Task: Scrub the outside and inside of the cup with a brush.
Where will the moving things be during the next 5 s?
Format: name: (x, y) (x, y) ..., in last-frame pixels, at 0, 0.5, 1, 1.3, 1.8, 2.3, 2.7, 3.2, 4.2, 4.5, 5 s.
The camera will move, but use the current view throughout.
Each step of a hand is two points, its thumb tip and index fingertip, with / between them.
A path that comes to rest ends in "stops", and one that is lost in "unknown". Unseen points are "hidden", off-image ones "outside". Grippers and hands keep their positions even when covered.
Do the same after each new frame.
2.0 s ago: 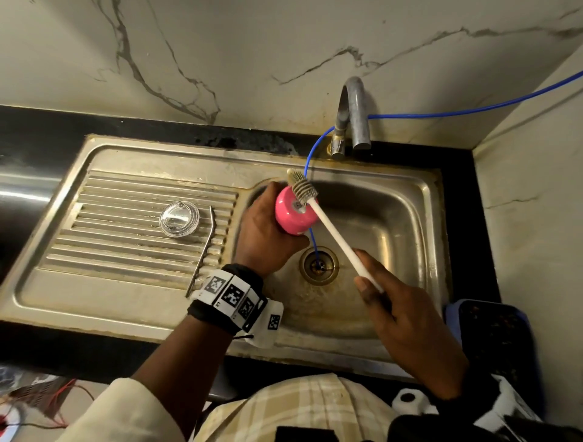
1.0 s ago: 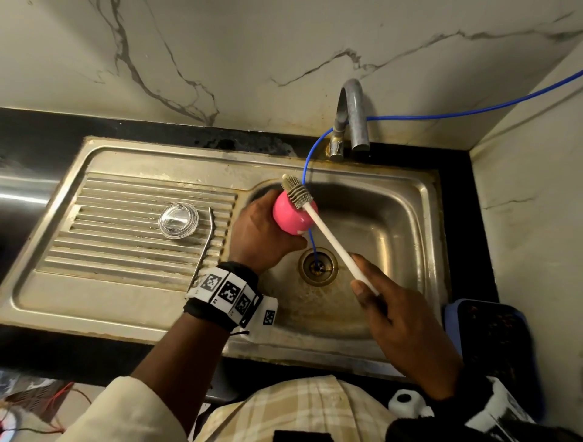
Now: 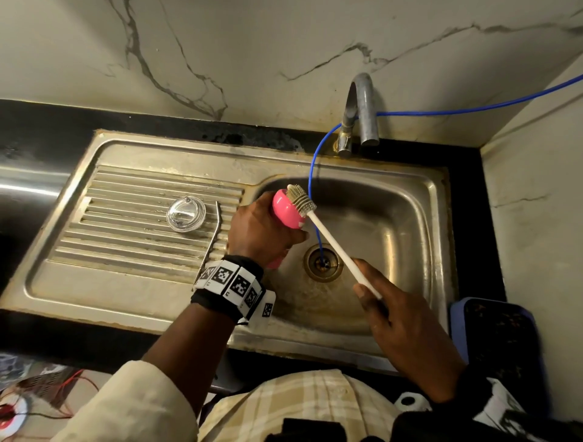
pink steel cup: (286, 217) (292, 223) (297, 214) (296, 210) (296, 205) stops
white and grey bottle brush: (341, 252) (342, 240) (347, 237) (349, 236) (358, 238) (357, 248) (358, 245) (352, 246) (344, 244) (346, 244) (348, 246)
left hand: (307, 233)/(283, 192) (317, 230)/(288, 195) (322, 228)/(291, 188) (320, 225)/(289, 191) (323, 218)/(286, 192) (306, 223)/(284, 190) (304, 223)/(286, 188) (301, 226)/(286, 192) (291, 231)/(286, 183) stops
right hand: (358, 290)/(350, 255) (359, 279)/(352, 245) (362, 275)/(357, 243) (366, 274)/(360, 243) (372, 276)/(368, 246) (375, 286)/(367, 255) (375, 284)/(368, 253) (370, 287)/(363, 255) (363, 286)/(356, 251) (364, 284)/(361, 247) (365, 289)/(364, 249)

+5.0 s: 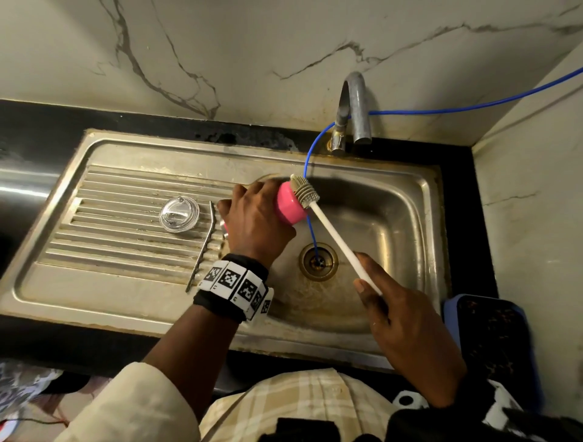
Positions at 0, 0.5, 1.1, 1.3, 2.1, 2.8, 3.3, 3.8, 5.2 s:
pink steel cup: (287, 204) (275, 197) (292, 202) (282, 195) (290, 200) (278, 209) (268, 199) (273, 208) (286, 220)
white and grey bottle brush: (343, 245) (343, 252) (352, 236) (351, 245) (347, 239) (341, 238) (345, 260) (317, 259) (326, 244)
left hand: (290, 229)/(280, 183) (298, 218)/(272, 184) (307, 225)/(287, 187) (293, 218)/(277, 181) (310, 224)/(288, 184) (299, 198)/(273, 183) (244, 184)/(268, 189) (261, 182)/(285, 194) (271, 195)/(307, 213)
right hand: (360, 288)/(358, 248) (363, 291)/(357, 256) (369, 277)/(363, 243) (368, 286)/(361, 252) (369, 283)/(363, 246) (361, 282)/(360, 247) (377, 299)/(360, 263) (343, 299)/(321, 272) (320, 234)/(314, 244)

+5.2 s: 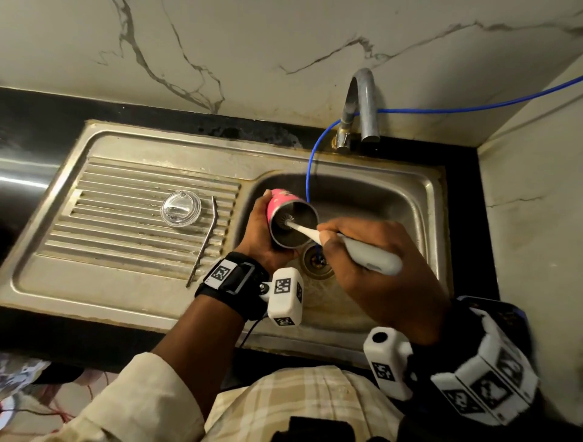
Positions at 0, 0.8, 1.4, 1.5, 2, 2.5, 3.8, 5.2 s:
pink steel cup: (290, 218) (275, 214) (279, 213) (278, 213) (281, 211) (288, 210) (288, 209) (283, 212)
white and grey bottle brush: (332, 242) (352, 249) (348, 248) (358, 260) (329, 239) (355, 260) (347, 257) (327, 242)
left hand: (275, 192)/(311, 211) (256, 196)/(287, 204) (254, 197)/(286, 201) (254, 200)/(285, 203) (257, 191)/(286, 201) (270, 186)/(301, 202) (267, 194)/(303, 206) (261, 190)/(295, 204)
right hand: (326, 232)/(320, 243) (348, 242)/(341, 253) (347, 241)/(339, 254) (355, 252)/(344, 256) (332, 228)/(319, 232) (355, 253)/(340, 244) (345, 253)/(332, 244) (327, 234)/(317, 236)

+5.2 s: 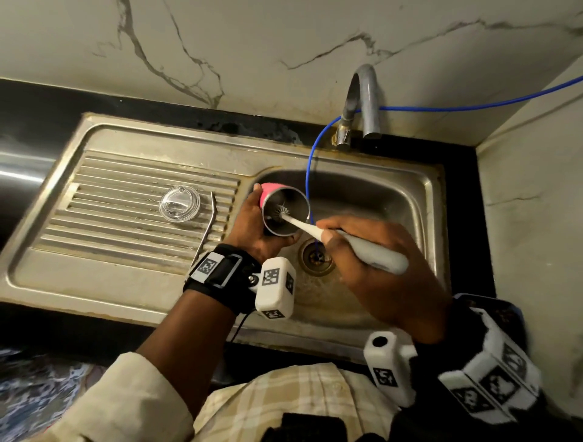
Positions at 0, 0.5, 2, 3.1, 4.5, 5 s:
white and grey bottle brush: (330, 238) (330, 235) (358, 276) (348, 241) (375, 256) (381, 246)
right hand: (329, 230)/(320, 232) (325, 228)/(319, 234) (356, 278)/(334, 262) (342, 227)/(341, 253) (376, 247)/(365, 264) (380, 233)/(366, 243)

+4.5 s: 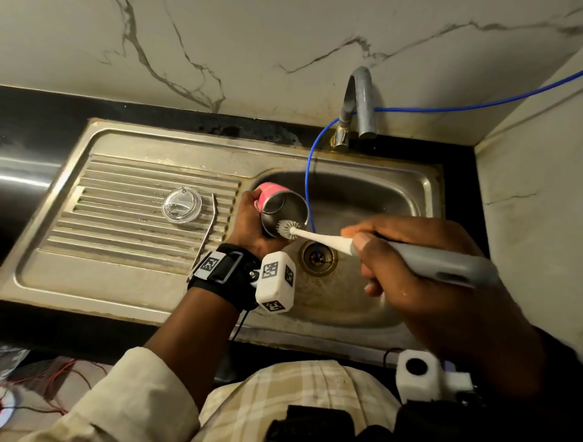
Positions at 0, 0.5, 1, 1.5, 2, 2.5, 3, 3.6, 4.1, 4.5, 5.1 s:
pink steel cup: (281, 209) (285, 207) (291, 207) (297, 210) (290, 207) (287, 214) (277, 213) (282, 213) (285, 215) (292, 214) (294, 215)
white and grey bottle brush: (366, 249) (371, 239) (346, 230) (337, 237) (374, 247) (374, 255) (357, 240) (353, 237) (339, 235) (337, 233) (344, 231)
left hand: (264, 189)/(300, 199) (267, 182)/(298, 196) (273, 179)/(305, 196) (281, 181)/(313, 204) (285, 178)/(305, 201) (276, 186)/(301, 204) (254, 196)/(286, 204) (261, 189)/(290, 200) (269, 191)/(295, 200) (273, 190)/(302, 200) (277, 192)/(300, 201)
right hand: (366, 239)/(357, 257) (370, 226)/(358, 237) (347, 219)/(339, 235) (334, 228)/(324, 230) (374, 236)/(357, 244) (372, 248)/(362, 252) (353, 228)/(344, 248) (348, 227)/(340, 247) (335, 225)/(329, 243) (335, 225)/(328, 237) (343, 219)/(335, 234)

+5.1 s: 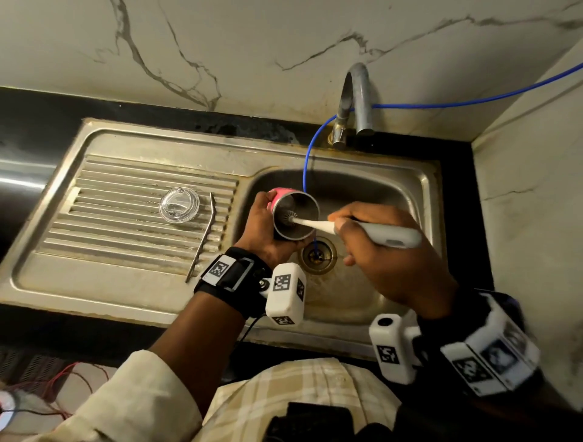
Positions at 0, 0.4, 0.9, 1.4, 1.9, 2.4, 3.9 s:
pink steel cup: (293, 213) (280, 213) (274, 218) (283, 214) (288, 210) (292, 213) (275, 212)
white and grey bottle brush: (343, 229) (374, 240) (364, 247) (350, 236) (339, 230) (338, 230) (370, 238)
left hand: (276, 191)/(299, 200) (267, 191)/(291, 201) (255, 197)/(285, 206) (262, 195)/(294, 207) (274, 181)/(301, 204) (278, 183)/(306, 203) (253, 199)/(282, 204)
right hand: (342, 217)/(334, 232) (370, 223)/(357, 246) (361, 242)/(355, 259) (345, 225)/(338, 238) (334, 218)/(333, 239) (334, 219)/(329, 235) (365, 228)/(353, 241)

